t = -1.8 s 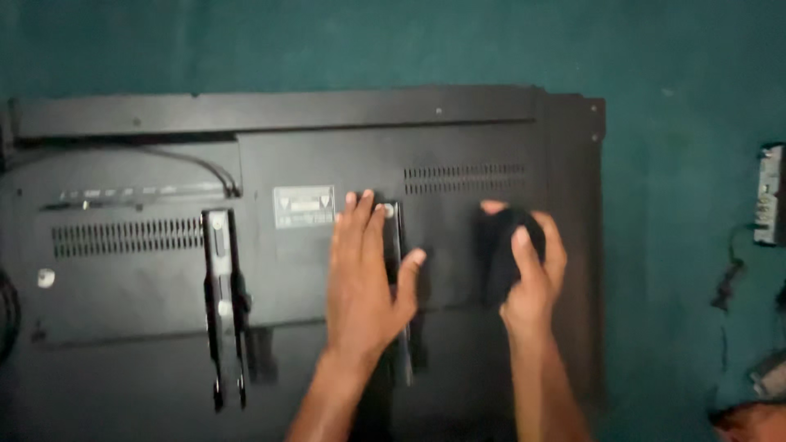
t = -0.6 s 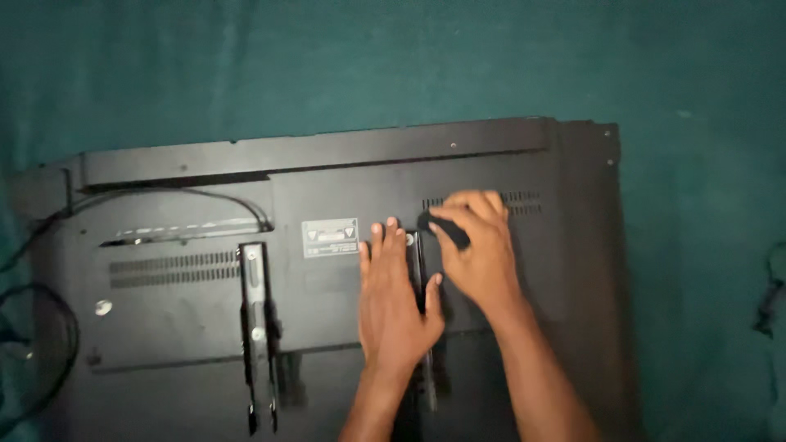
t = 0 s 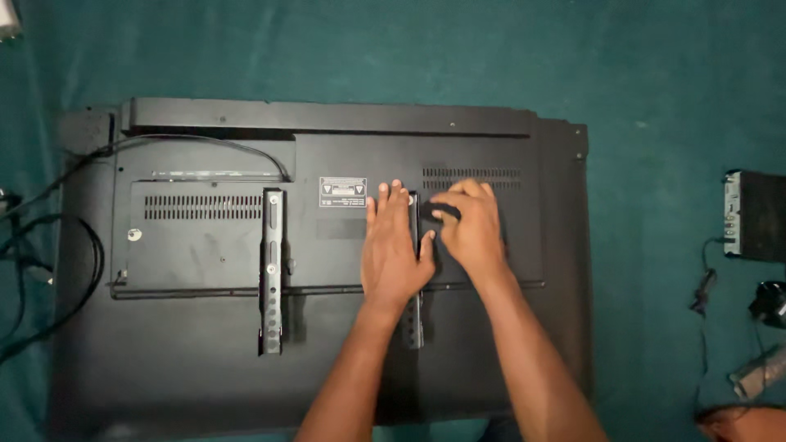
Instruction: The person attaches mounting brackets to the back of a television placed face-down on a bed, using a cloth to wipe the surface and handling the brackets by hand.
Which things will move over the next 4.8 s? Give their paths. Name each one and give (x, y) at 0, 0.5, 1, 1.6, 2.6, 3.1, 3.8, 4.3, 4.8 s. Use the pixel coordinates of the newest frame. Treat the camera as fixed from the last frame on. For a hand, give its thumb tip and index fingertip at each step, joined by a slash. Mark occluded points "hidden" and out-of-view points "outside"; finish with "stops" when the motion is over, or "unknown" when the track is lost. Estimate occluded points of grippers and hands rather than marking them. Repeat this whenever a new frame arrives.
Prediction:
black cloth: (442, 212) (434, 197) (439, 237) (440, 234) (447, 238) (442, 252) (452, 285) (460, 313) (472, 250)
black flat-screen television: (327, 269) (327, 269) (327, 269) (327, 269) (326, 244) (328, 252) (329, 273) (337, 295) (348, 294)
left hand: (428, 231)/(401, 187) (426, 255)/(400, 207) (415, 305)/(402, 261) (423, 323)/(406, 274) (436, 264)/(401, 260) (426, 263)/(425, 278) (420, 286)/(418, 313) (434, 328)/(416, 335) (460, 336)/(443, 276)
right hand: (439, 213)/(433, 198) (432, 213)/(428, 190) (434, 266)/(429, 227) (452, 271)/(431, 226) (451, 274)/(441, 225) (438, 290)/(440, 241) (441, 321)/(445, 273) (447, 334)/(455, 298) (469, 262)/(470, 237)

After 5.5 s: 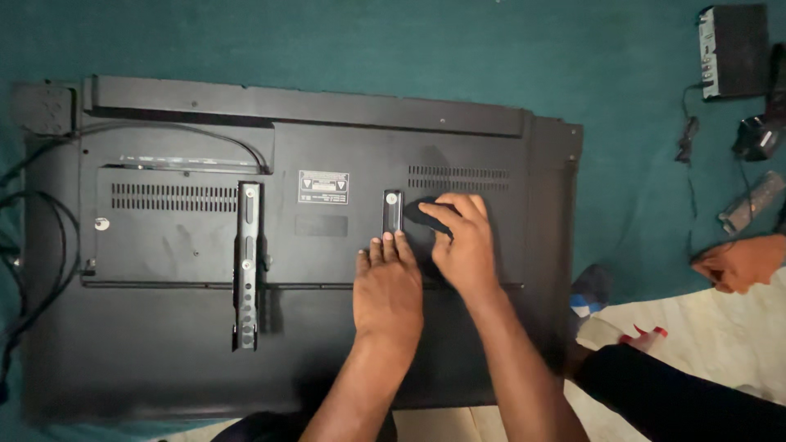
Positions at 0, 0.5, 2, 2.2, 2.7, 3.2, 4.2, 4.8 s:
black cloth: (434, 215) (422, 157) (439, 228) (437, 222) (431, 180) (440, 213) (490, 218) (472, 241)
left hand: (401, 278)/(395, 230) (404, 282)/(397, 228) (412, 285)/(399, 293) (413, 283)/(401, 295) (409, 296)/(389, 293) (406, 280)/(391, 279) (466, 252)/(454, 234) (436, 213)/(436, 207)
right hand: (442, 229)/(425, 202) (434, 170)/(421, 138) (447, 249)/(433, 215) (446, 242)/(432, 209) (443, 203)/(425, 170) (451, 221)/(433, 199) (512, 206)/(519, 198) (455, 235)/(464, 212)

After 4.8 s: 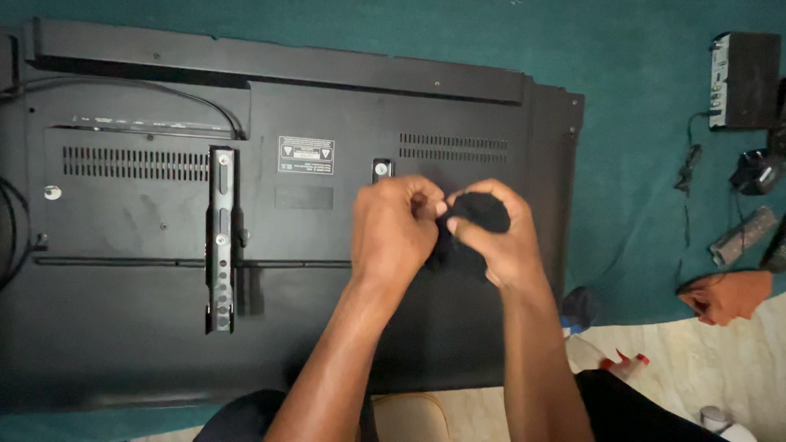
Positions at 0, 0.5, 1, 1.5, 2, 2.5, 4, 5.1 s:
black cloth: (470, 231) (455, 152) (448, 142) (443, 151) (450, 148) (465, 247) (475, 253) (472, 267)
left hand: (436, 200)/(437, 194) (397, 234)/(398, 221) (407, 232)/(406, 220) (411, 238)/(410, 221) (412, 242)/(414, 230) (445, 228)/(421, 218) (436, 230)/(438, 221) (433, 235)/(433, 225)
right hand: (451, 223)/(463, 200) (435, 140)/(447, 123) (431, 138)/(450, 117) (426, 143)/(449, 117) (437, 128)/(456, 116) (454, 230)/(462, 216) (453, 245)/(466, 223) (437, 251)/(450, 228)

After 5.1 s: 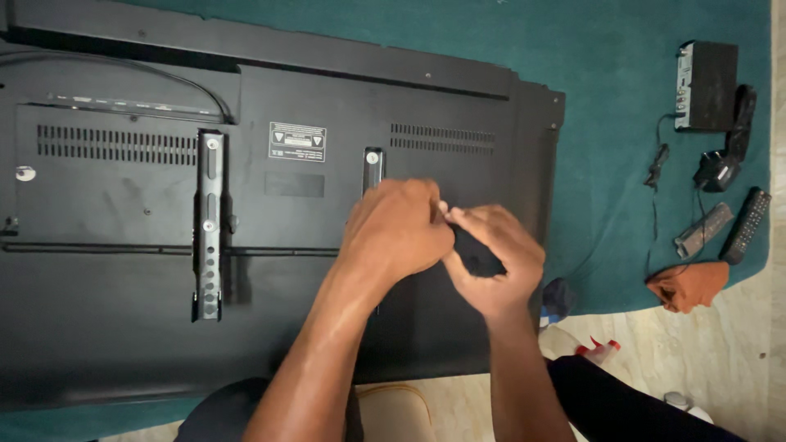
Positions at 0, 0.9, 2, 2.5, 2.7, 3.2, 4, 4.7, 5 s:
black cloth: (475, 249) (478, 247) (448, 145) (447, 132) (448, 134) (445, 139) (445, 146) (474, 232) (469, 238)
left hand: (437, 219)/(435, 211) (447, 205)/(432, 224) (397, 145)/(378, 185) (393, 132)/(383, 193) (391, 132)/(380, 192) (385, 128)/(385, 175) (383, 124)/(381, 178) (414, 198)/(408, 176) (432, 214)/(434, 207)
right hand: (441, 235)/(456, 211) (450, 240)/(464, 221) (431, 135)/(438, 123) (433, 125)/(446, 108) (437, 123)/(445, 107) (434, 130)/(444, 123) (433, 135)/(456, 110) (461, 205)/(477, 201) (450, 215)/(473, 215)

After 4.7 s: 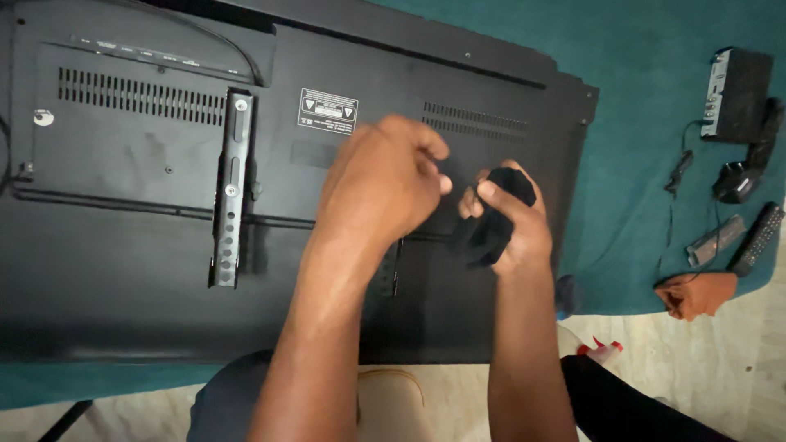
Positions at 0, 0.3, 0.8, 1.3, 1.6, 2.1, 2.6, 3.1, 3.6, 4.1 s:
black cloth: (496, 217) (492, 223) (491, 235) (490, 240) (532, 208) (507, 212) (518, 196) (523, 198) (527, 209) (541, 187)
left hand: (443, 176)/(438, 153) (459, 195)/(462, 187) (434, 108)/(440, 81) (429, 100)/(437, 99) (435, 74)/(434, 76) (490, 189)/(493, 190) (487, 171)/(491, 166) (483, 176)/(482, 174) (485, 144)/(471, 157) (455, 110)/(439, 120)
right hand: (485, 189)/(501, 186) (475, 198)/(498, 199) (477, 211)/(496, 208) (474, 220)/(495, 217) (522, 183)/(538, 176) (488, 201)/(496, 185) (506, 189)/(512, 176) (492, 205)/(528, 154) (506, 175)/(510, 167) (520, 143)/(526, 130)

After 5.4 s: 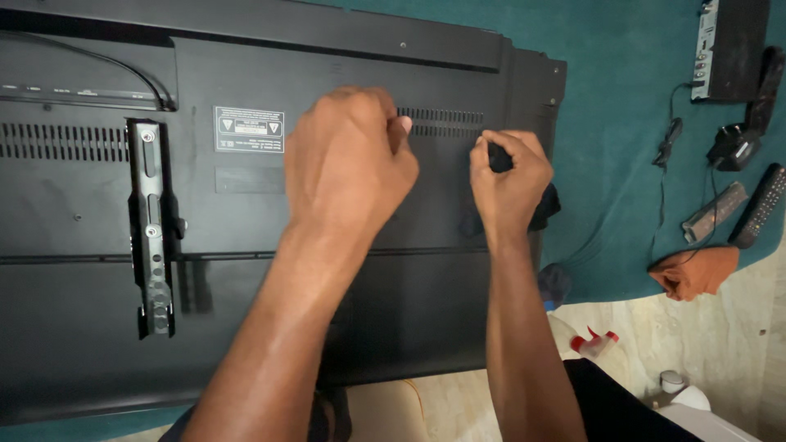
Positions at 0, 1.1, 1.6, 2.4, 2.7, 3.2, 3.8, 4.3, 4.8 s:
black cloth: (513, 190) (511, 191) (496, 206) stops
left hand: (400, 124)/(386, 129) (402, 120)/(386, 134) (402, 120)/(384, 133) (402, 125)/(385, 134) (403, 124)/(386, 133) (403, 123)/(385, 132) (404, 128)/(385, 135) (407, 133)/(390, 142) (405, 142)/(389, 150)
right hand: (483, 142)/(487, 134) (481, 134)/(489, 135) (484, 136)/(502, 124) (488, 144)/(504, 149) (486, 145)/(501, 152) (489, 142)/(502, 153) (489, 140)/(500, 154) (484, 145)/(497, 153) (527, 161)/(547, 185)

